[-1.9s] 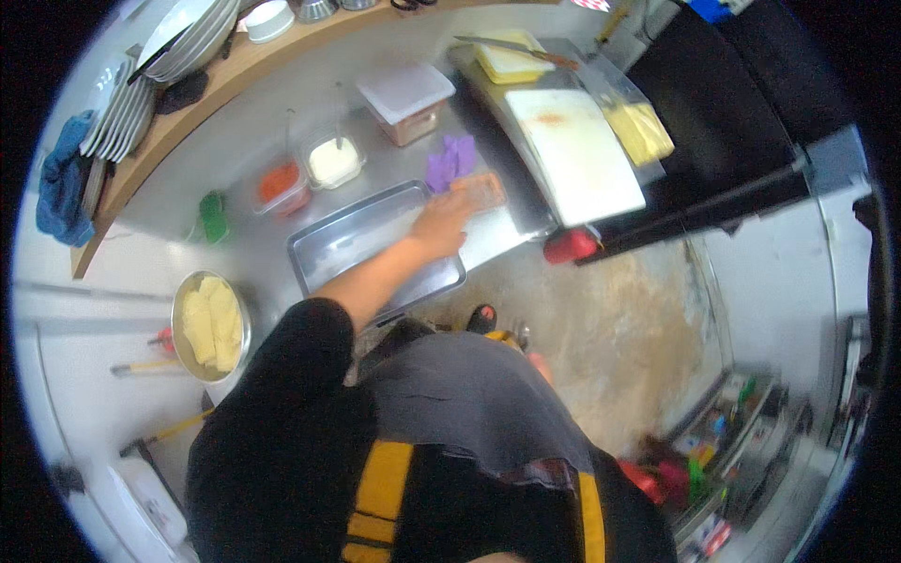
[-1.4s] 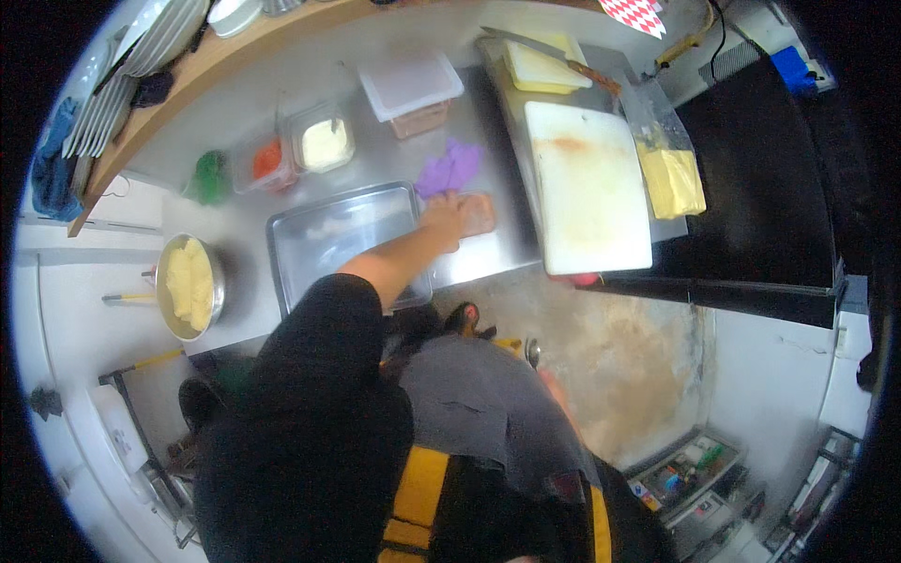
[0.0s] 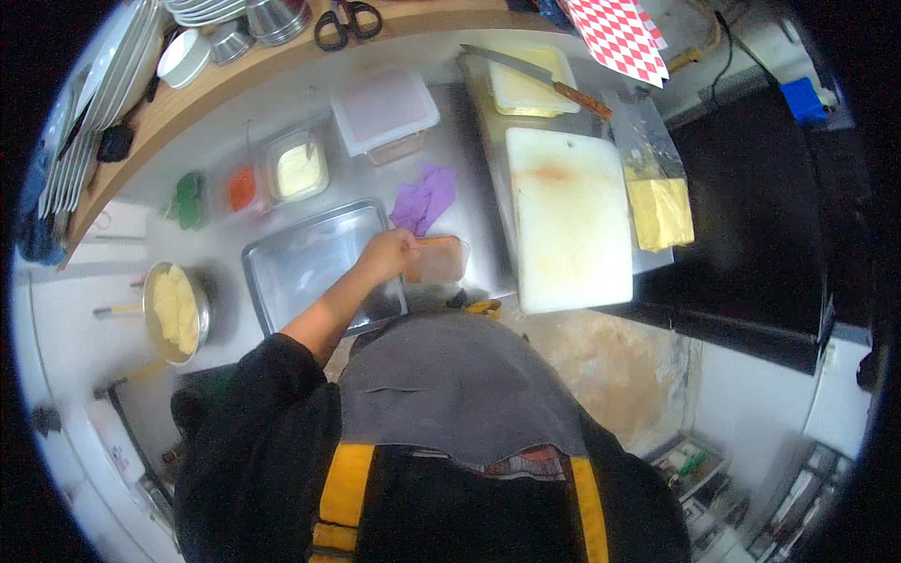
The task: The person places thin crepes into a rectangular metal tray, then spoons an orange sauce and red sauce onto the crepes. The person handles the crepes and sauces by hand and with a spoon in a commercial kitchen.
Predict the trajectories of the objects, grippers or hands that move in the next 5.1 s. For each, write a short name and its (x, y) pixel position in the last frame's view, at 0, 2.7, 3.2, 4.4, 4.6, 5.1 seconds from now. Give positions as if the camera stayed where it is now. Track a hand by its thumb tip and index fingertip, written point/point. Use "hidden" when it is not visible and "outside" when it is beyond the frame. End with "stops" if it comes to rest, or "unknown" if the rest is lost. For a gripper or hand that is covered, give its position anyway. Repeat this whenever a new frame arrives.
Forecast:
clear plastic lid: (435, 258) hidden (451, 158) stops
metal spoon: hidden hidden hidden (214, 362) (215, 386) (200, 365)
left hand: (417, 256)/(410, 249) (102, 428)/(90, 414) (87, 450)/(73, 434) (229, 360)/(244, 349) (226, 393)/(230, 377) (215, 367)/(222, 359)
right hand: (511, 365)/(513, 365) (458, 316)/(467, 309) (465, 268)/(472, 248) (270, 269)/(275, 268) (264, 185)/(267, 182) (252, 264)/(252, 256)

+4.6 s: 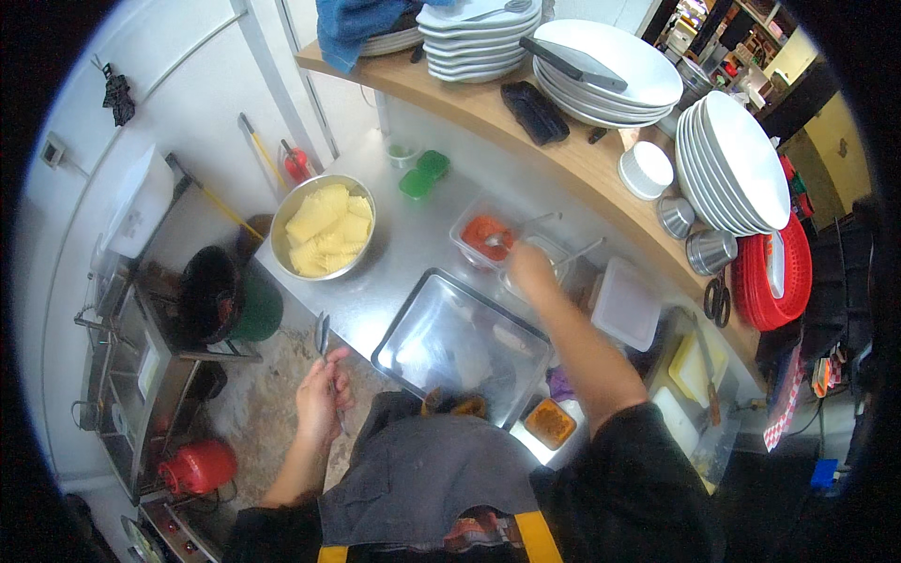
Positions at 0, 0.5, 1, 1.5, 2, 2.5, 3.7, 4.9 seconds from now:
small metal container of orange sauce: (549, 424) (549, 424) (549, 424) (549, 424) (542, 417) (538, 412) (560, 365) (271, 370)
metal spoon: (324, 342) (340, 320) (422, 331) (368, 354) (371, 354) (347, 323) (570, 383) (242, 334)
metal spoon: hidden hidden (452, 347) (535, 285) (530, 283) (530, 283) (530, 283) hidden
left hand: (330, 361)/(345, 353) (354, 340)/(366, 341) (437, 343)/(447, 340) (372, 371)/(383, 367) (379, 373)/(364, 360) (350, 339)/(343, 341) (521, 402)/(528, 391) (207, 360)/(250, 374)
right hand: (512, 258)/(512, 257) (465, 309)/(467, 301) (483, 372)/(482, 372) (551, 309)/(550, 303) (550, 406)/(567, 393) (546, 430)/(540, 430) (539, 397)/(540, 401) (257, 343)/(253, 336)

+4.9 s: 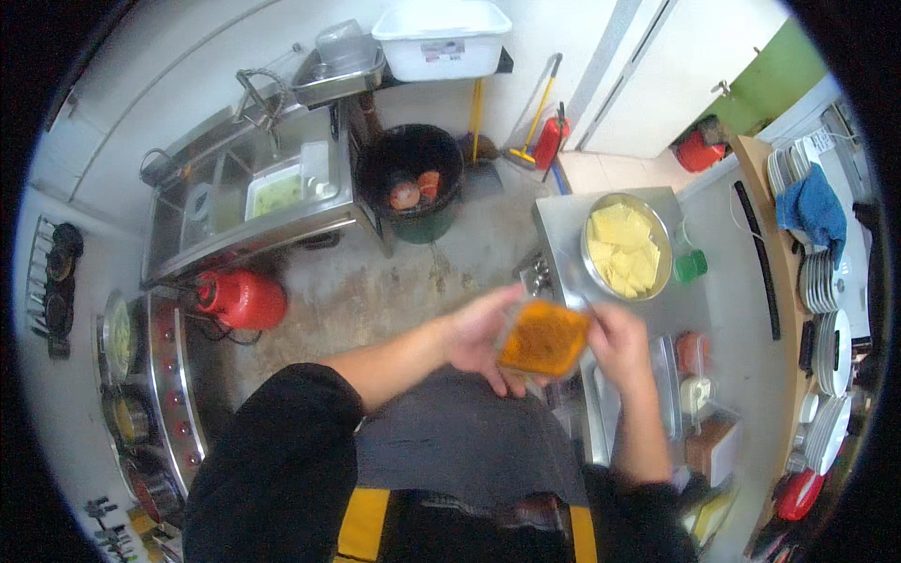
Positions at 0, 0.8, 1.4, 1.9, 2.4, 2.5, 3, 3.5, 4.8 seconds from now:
small metal container of orange sauce: (543, 339) (423, 156) (412, 158) (363, 150) (338, 147) (338, 146) (307, 120) (312, 128) (338, 137)
metal spoon: (577, 304) (452, 138) (392, 129) (367, 147) (414, 129) (408, 128) (328, 116) (328, 127) (359, 106)
left hand: (522, 296)/(551, 342) (373, 149)/(426, 133) (369, 140)/(409, 135) (320, 134)/(359, 124) (301, 137)/(341, 122) (295, 141)/(336, 122) (263, 136)/(292, 111) (271, 144)/(294, 123) (303, 145)/(326, 121)
right hand: (596, 329)/(593, 318) (528, 140)/(503, 129) (438, 117)/(441, 119) (399, 131)/(394, 136) (440, 127)/(430, 124) (433, 133)/(425, 130) (388, 112)/(358, 104) (378, 126)/(354, 124) (397, 104)/(382, 108)

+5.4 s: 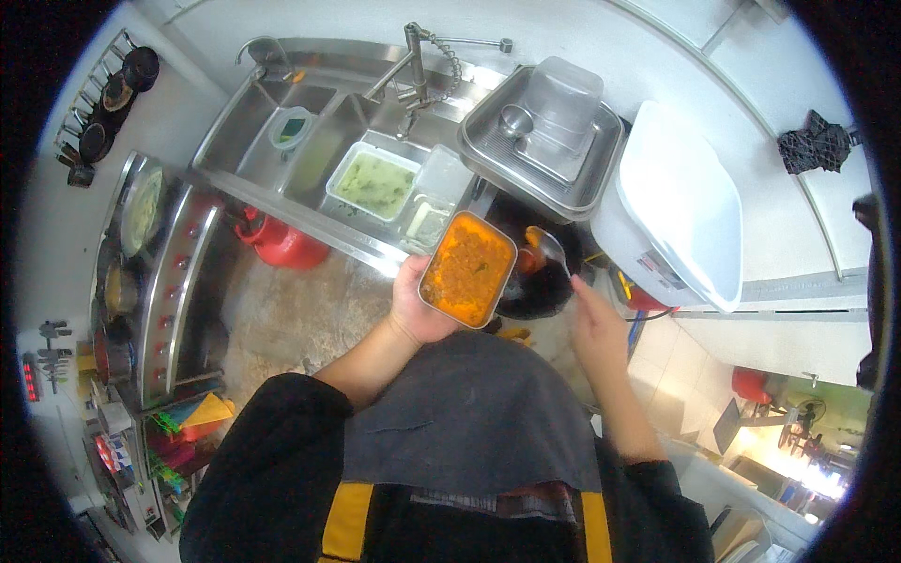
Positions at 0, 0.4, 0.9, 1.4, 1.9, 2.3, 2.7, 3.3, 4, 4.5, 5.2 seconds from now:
small metal container of orange sauce: (467, 269) (474, 262) (480, 288) (490, 306) (500, 318) (492, 300) (445, 285) (440, 275) (483, 310) (491, 305) (445, 289)
metal spoon: (556, 256) (487, 308) (486, 329) (503, 321) (507, 339) (560, 294) (552, 256) (552, 260) (506, 347) (510, 343) (553, 267)
left hand: (423, 254)/(478, 247) (418, 247)/(484, 236) (442, 267)/(495, 267) (468, 260)/(521, 284) (485, 273)/(531, 307) (467, 261)/(515, 289) (407, 242)/(472, 254) (389, 230)/(473, 240) (461, 254)/(511, 267) (460, 237)/(523, 271) (411, 234)/(472, 254)
right hand: (578, 312)/(572, 278) (555, 369)/(528, 331) (537, 365)/(519, 344) (565, 358)/(541, 336) (554, 348)/(529, 336) (597, 325)/(577, 309) (571, 290)/(563, 263) (582, 302)/(572, 282) (580, 387)/(548, 363) (571, 343)/(545, 336) (574, 300)/(567, 275)

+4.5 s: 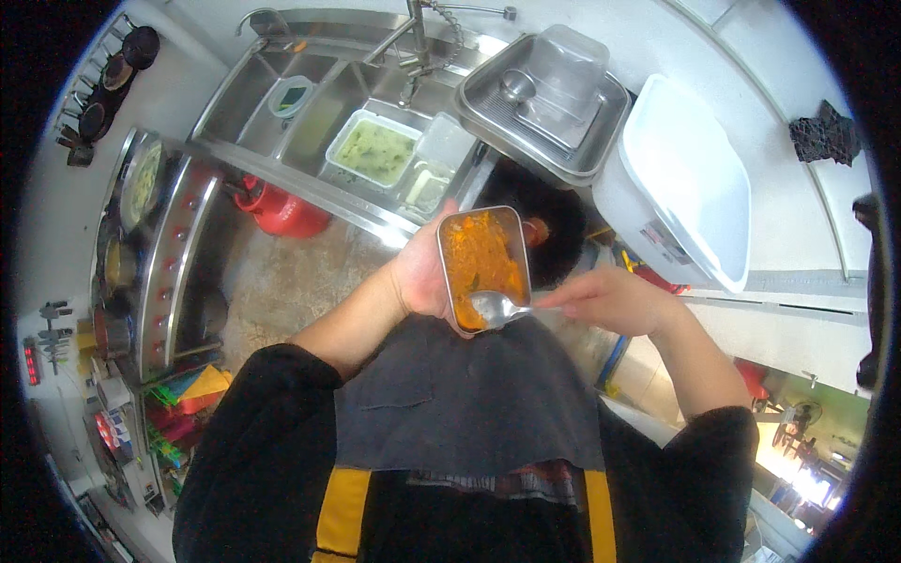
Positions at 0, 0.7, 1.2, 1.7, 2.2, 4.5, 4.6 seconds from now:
small metal container of orange sauce: (484, 269) (438, 251) (449, 242) (467, 266) (467, 262) (478, 264) (478, 266)
metal spoon: (503, 308) (554, 237) (492, 286) (473, 307) (484, 293) (497, 300) (496, 300)
left hand: (454, 197)/(519, 234) (404, 194)/(467, 216) (393, 195)/(472, 208) (428, 216)/(491, 238) (441, 228)/(494, 246) (428, 220)/(491, 240) (429, 222)/(491, 242)
right hand: (567, 311)/(540, 303) (574, 272)/(568, 247) (570, 326)/(542, 297) (543, 347)/(512, 323) (558, 324)/(532, 299) (574, 338)/(546, 316) (573, 340)/(545, 318)

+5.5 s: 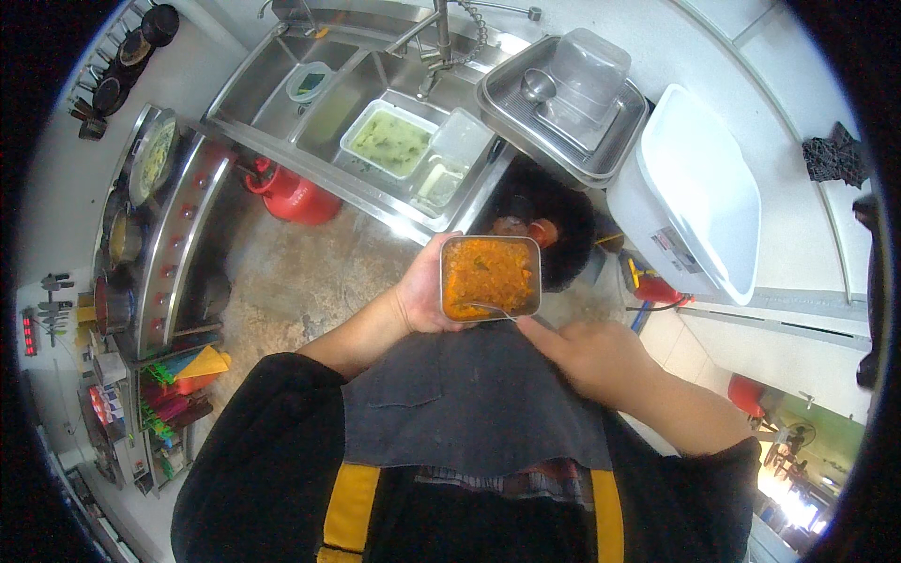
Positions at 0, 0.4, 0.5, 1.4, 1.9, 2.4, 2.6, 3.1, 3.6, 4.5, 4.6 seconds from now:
small metal container of orange sauce: (490, 277) (495, 273) (495, 270) (474, 242) (480, 240) (483, 243) (492, 252) (480, 250) (455, 239) (500, 465) (493, 497)
metal spoon: (493, 310) (492, 296) (498, 294) (556, 228) (537, 250) (504, 285) (500, 296) (551, 248) (567, 227) (487, 520) (462, 542)
left hand: (457, 231)/(507, 263) (463, 225)/(517, 255) (462, 223)/(517, 252) (425, 219)/(497, 227) (436, 220)/(497, 227) (443, 224)/(500, 236) (453, 234)/(508, 252) (443, 230)/(499, 242) (404, 212)/(470, 227) (516, 454)/(509, 459) (505, 492)/(500, 494)
right hand: (562, 356)/(525, 323) (557, 299)/(532, 292) (558, 295)/(532, 290) (574, 263)/(567, 234) (593, 299)/(575, 267) (566, 345)/(541, 307) (566, 324)/(537, 303) (592, 293)/(577, 271) (575, 269)/(578, 239) (453, 523)/(455, 518) (432, 543)/(436, 538)

